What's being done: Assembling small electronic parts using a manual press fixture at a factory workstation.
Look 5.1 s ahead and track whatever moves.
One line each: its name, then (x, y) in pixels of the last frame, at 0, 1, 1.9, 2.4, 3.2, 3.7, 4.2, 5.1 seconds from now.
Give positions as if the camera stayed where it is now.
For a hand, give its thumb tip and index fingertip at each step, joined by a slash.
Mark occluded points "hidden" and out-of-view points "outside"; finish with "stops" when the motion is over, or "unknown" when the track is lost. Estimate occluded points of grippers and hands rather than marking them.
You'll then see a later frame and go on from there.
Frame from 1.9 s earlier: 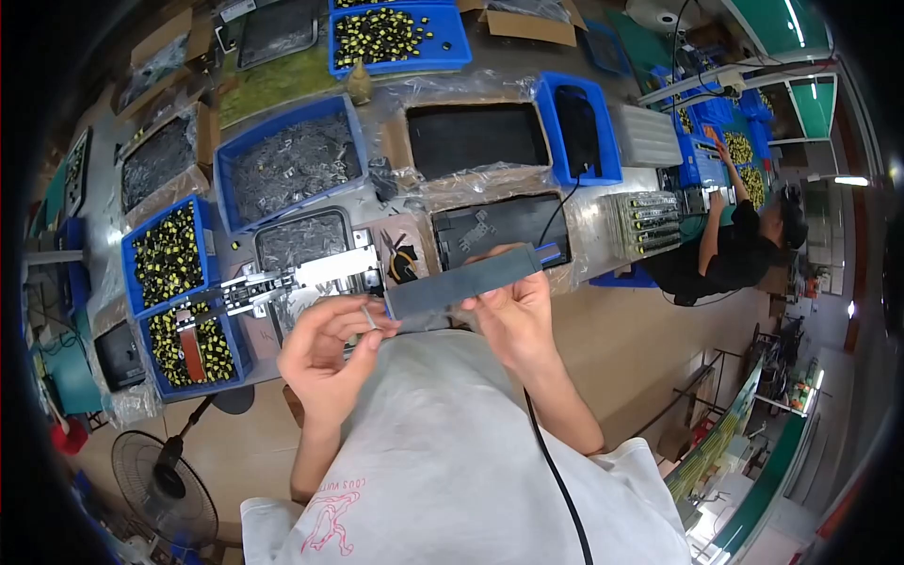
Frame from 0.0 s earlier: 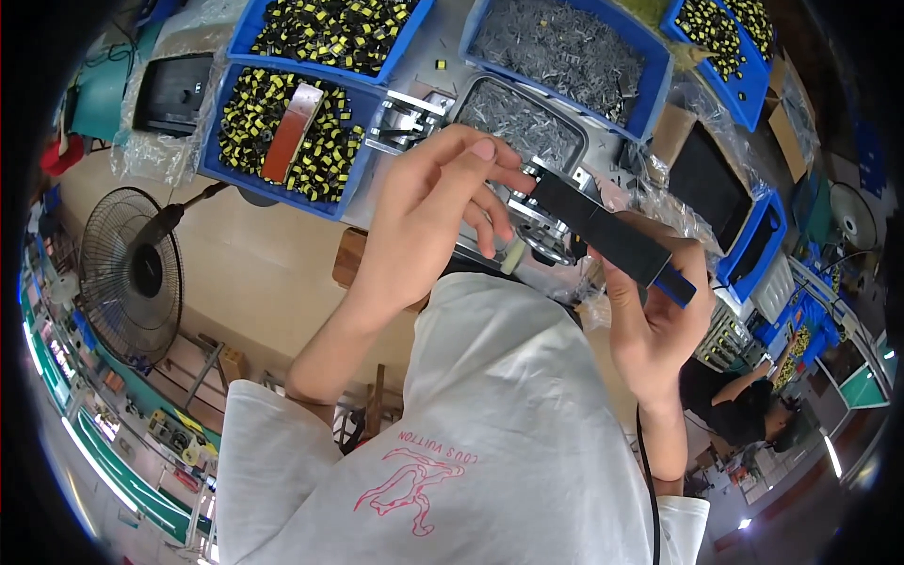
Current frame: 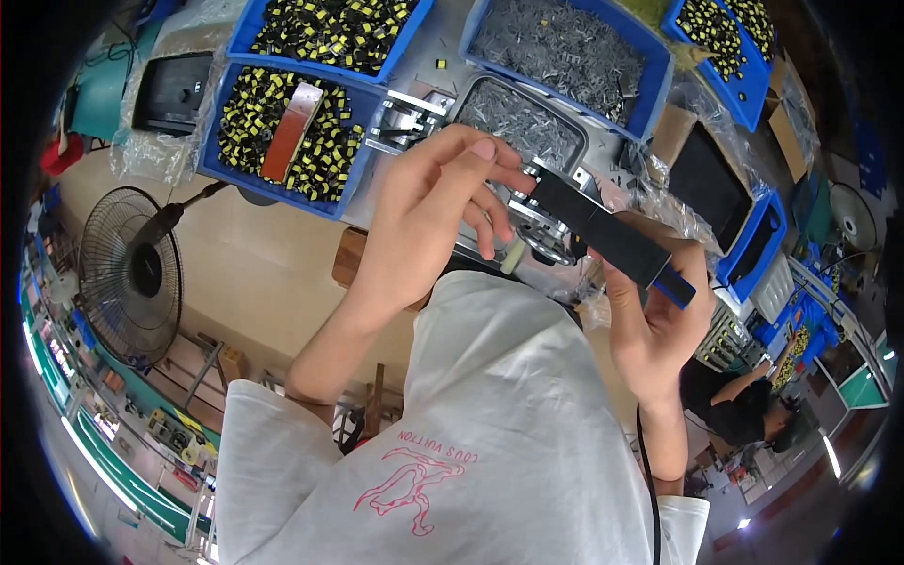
blue-edged metal bar tool: (670, 284) (621, 259) (727, 290) (680, 265) (603, 238) (577, 211) (556, 199) (548, 195)
stack of dark metal laminations: (600, 229) (680, 254) (643, 237) (603, 219) (558, 203) (539, 187) (531, 185) (517, 173)
left hand: (484, 141)/(509, 162) (575, 289)/(598, 210) (476, 248)/(474, 227) (498, 167)/(517, 177) (496, 159)/(514, 170) (497, 153)/(503, 160) (508, 156)/(505, 156) (529, 189)/(521, 147)
right hand: (611, 258)/(624, 235) (699, 287)/(709, 236) (658, 266)/(674, 249) (620, 248)/(631, 223) (589, 242)/(589, 202) (588, 228)/(587, 199) (581, 221)/(577, 202) (567, 216)/(565, 199)

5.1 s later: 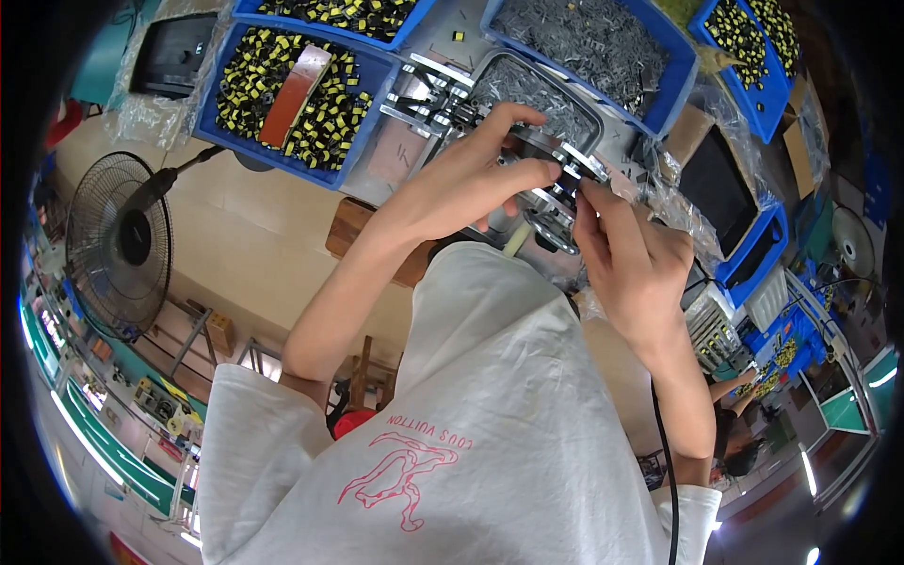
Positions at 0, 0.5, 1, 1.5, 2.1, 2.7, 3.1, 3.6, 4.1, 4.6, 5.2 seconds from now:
blue-edged metal bar tool: (568, 184) (591, 198) (681, 236) (691, 290) (683, 300) (695, 331) (702, 314) (720, 286) (691, 191) (668, 184) (667, 186)
stack of dark metal laminations: (535, 157) (529, 160) (537, 178) (537, 175) (542, 169) (545, 182) (556, 173) (556, 173) hidden hidden hidden
left hand: (547, 175)/(540, 129) (553, 172)/(547, 131) (525, 165)/(536, 128) (506, 151)/(515, 123) (501, 141)/(506, 113) (476, 119)/(486, 98) (371, 182)/(402, 169) (638, 299)/(646, 284) (663, 217)/(678, 202) unknown
right hand: (585, 207)/(586, 190) (610, 224)/(617, 213) (700, 269)/(711, 263) (702, 318)/(713, 317) (694, 324)/(704, 324) (711, 348)/(710, 342) (725, 315)/(722, 309) (731, 274)/(725, 271) (692, 199)/(697, 195) (672, 195)/(675, 190) (671, 193)/(675, 190)

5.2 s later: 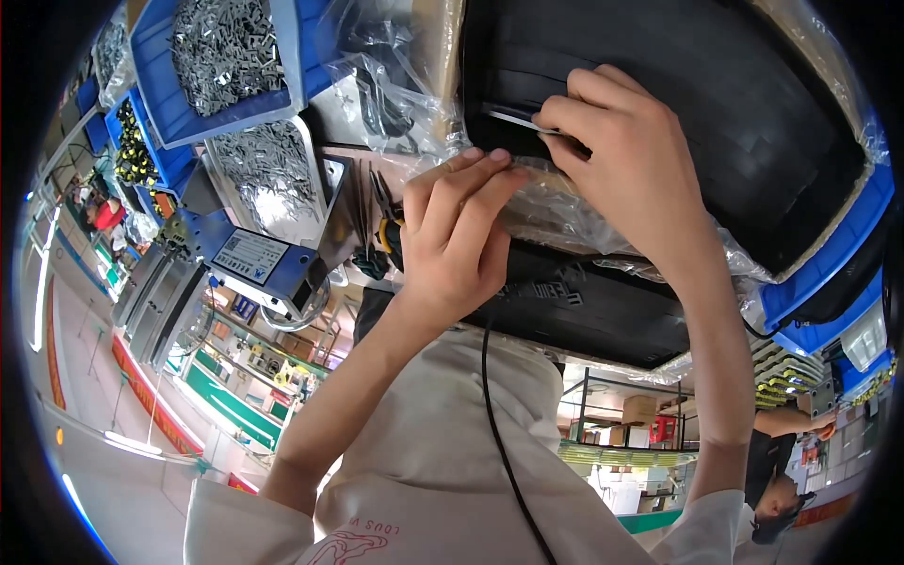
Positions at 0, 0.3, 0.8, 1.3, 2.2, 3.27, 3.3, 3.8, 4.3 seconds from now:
blue-edged metal bar tool: (534, 124) (535, 120) (563, 133) (575, 137) stops
left hand: (479, 213)/(517, 171) (478, 211)/(517, 171) (492, 127)/(516, 111) (515, 128)/(525, 121) (513, 118)/(515, 114) (502, 120)/(500, 121) (502, 120)/(502, 121) (501, 117)/(501, 118) (501, 126)/(498, 124)
right hand: (559, 135)/(564, 126) (555, 131)/(565, 123) (623, 158)/(631, 139) (639, 167)/(634, 149) (632, 154)/(630, 142) (633, 155)/(646, 146) (633, 155)/(646, 146) (630, 150)/(646, 139) (636, 158)/(637, 147)

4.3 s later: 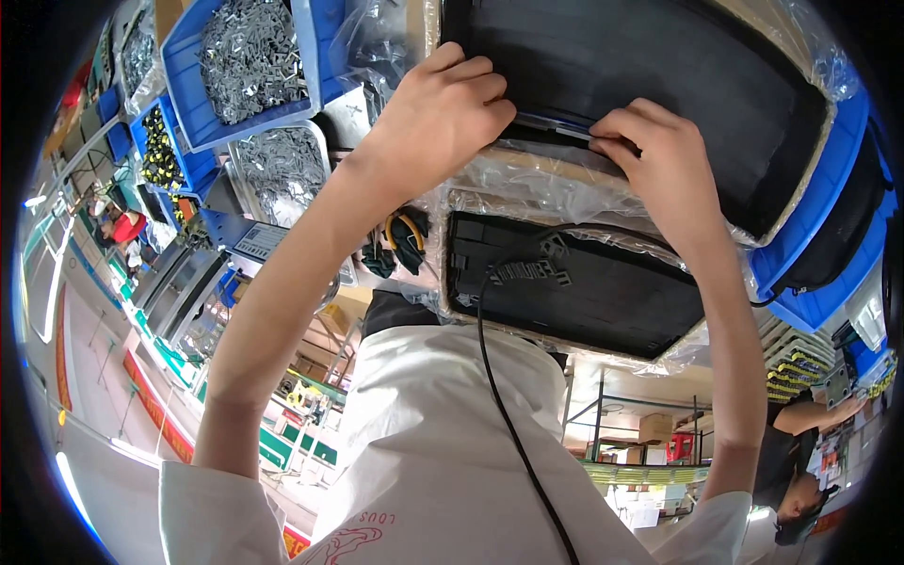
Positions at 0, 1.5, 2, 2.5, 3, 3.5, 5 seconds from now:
blue-edged metal bar tool: (551, 126) (617, 242) (494, 500) outside (102, 382) (110, 355) (134, 305)
stack of dark metal laminations: (551, 138) (577, 272) (492, 483) (283, 481) (111, 329) (132, 299) (156, 264)
left hand: (485, 124)/(482, 123) (469, 281)/(517, 251) (398, 480)/(442, 483) (240, 386)/(269, 384) (116, 304)/(134, 294) (114, 282)/(135, 293) (141, 253)/(161, 257)
right hand: (607, 144)/(606, 133) (692, 302)/(662, 230) (501, 499)/(526, 479) (254, 529)/(256, 525) (119, 376)/(104, 365) (129, 345)/(116, 338) (145, 318)/(135, 310)

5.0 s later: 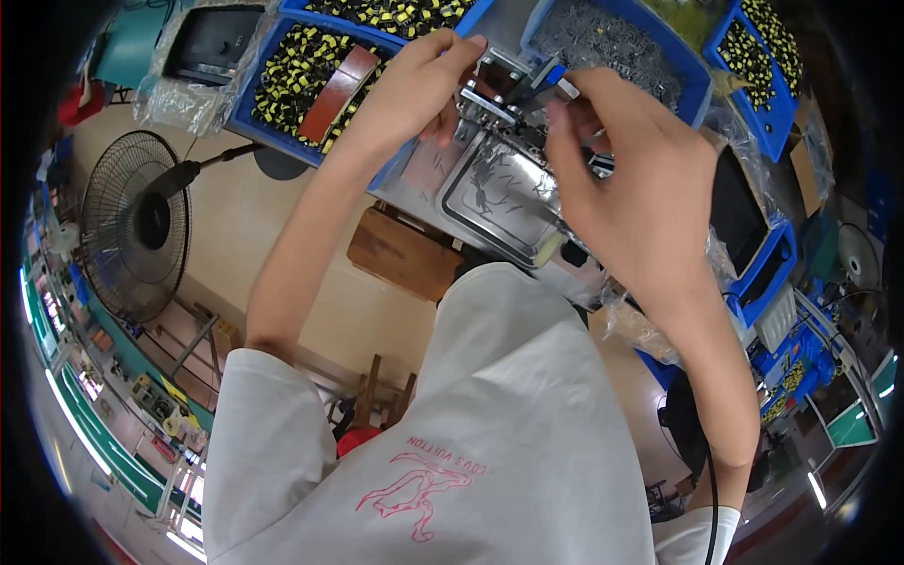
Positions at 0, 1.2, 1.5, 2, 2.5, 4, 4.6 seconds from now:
blue-edged metal bar tool: (547, 81) (522, 98) (520, 107) (648, 119) (734, 279) (697, 224) (694, 225)
stack of dark metal laminations: (497, 79) (494, 85) (492, 85) (481, 84) (502, 103) stops
left hand: (482, 40)/(468, 77) (477, 61)/(476, 79) (451, 55)/(463, 69) (436, 35)/(462, 54) (516, 190)/(515, 143) (685, 216)/(688, 214) (682, 215)/(683, 212)
right hand: (559, 119)/(571, 94) (541, 116)/(554, 126) (539, 126)/(550, 132) (697, 145)/(701, 149) (786, 292)/(767, 302) (702, 238)/(707, 234) (701, 238)/(705, 235)

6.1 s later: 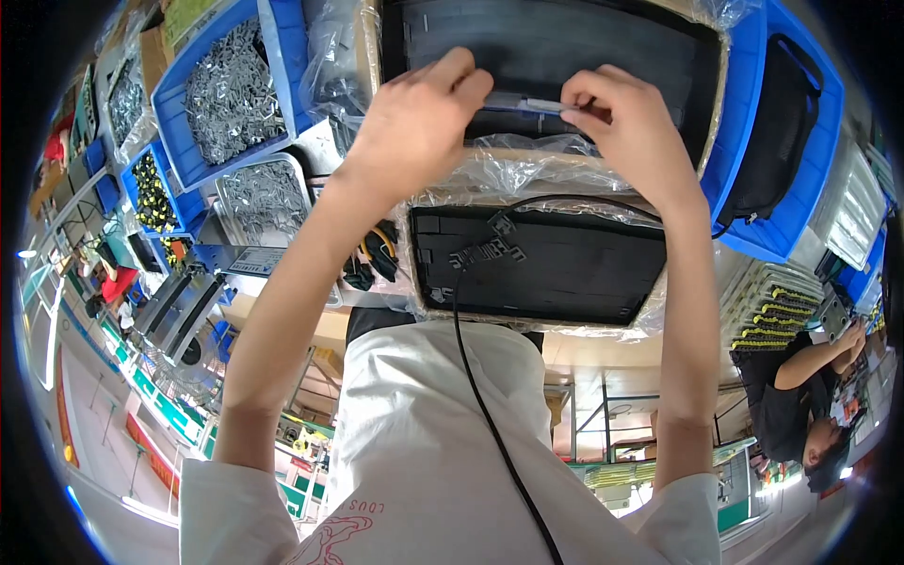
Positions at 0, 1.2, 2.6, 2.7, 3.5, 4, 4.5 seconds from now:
blue-edged metal bar tool: (520, 106) (313, 414) (315, 513) (313, 515) (292, 523) (293, 529) (296, 532)
stack of dark metal laminations: (516, 123) (350, 428) (282, 503) (280, 504) (265, 499) (258, 494) (258, 493)
left hand: (459, 116)/(473, 99) (318, 486)/(269, 460) (279, 520)/(252, 527) (278, 519)/(250, 525) (271, 512)/(244, 515) (269, 510)/(240, 508) (270, 508)/(241, 505)
right hand: (573, 111)/(578, 102) (349, 434)/(355, 431) (298, 491)/(305, 489) (297, 492)/(301, 490) (286, 516)/(286, 505) (295, 543)/(296, 526) (299, 554)/(302, 531)

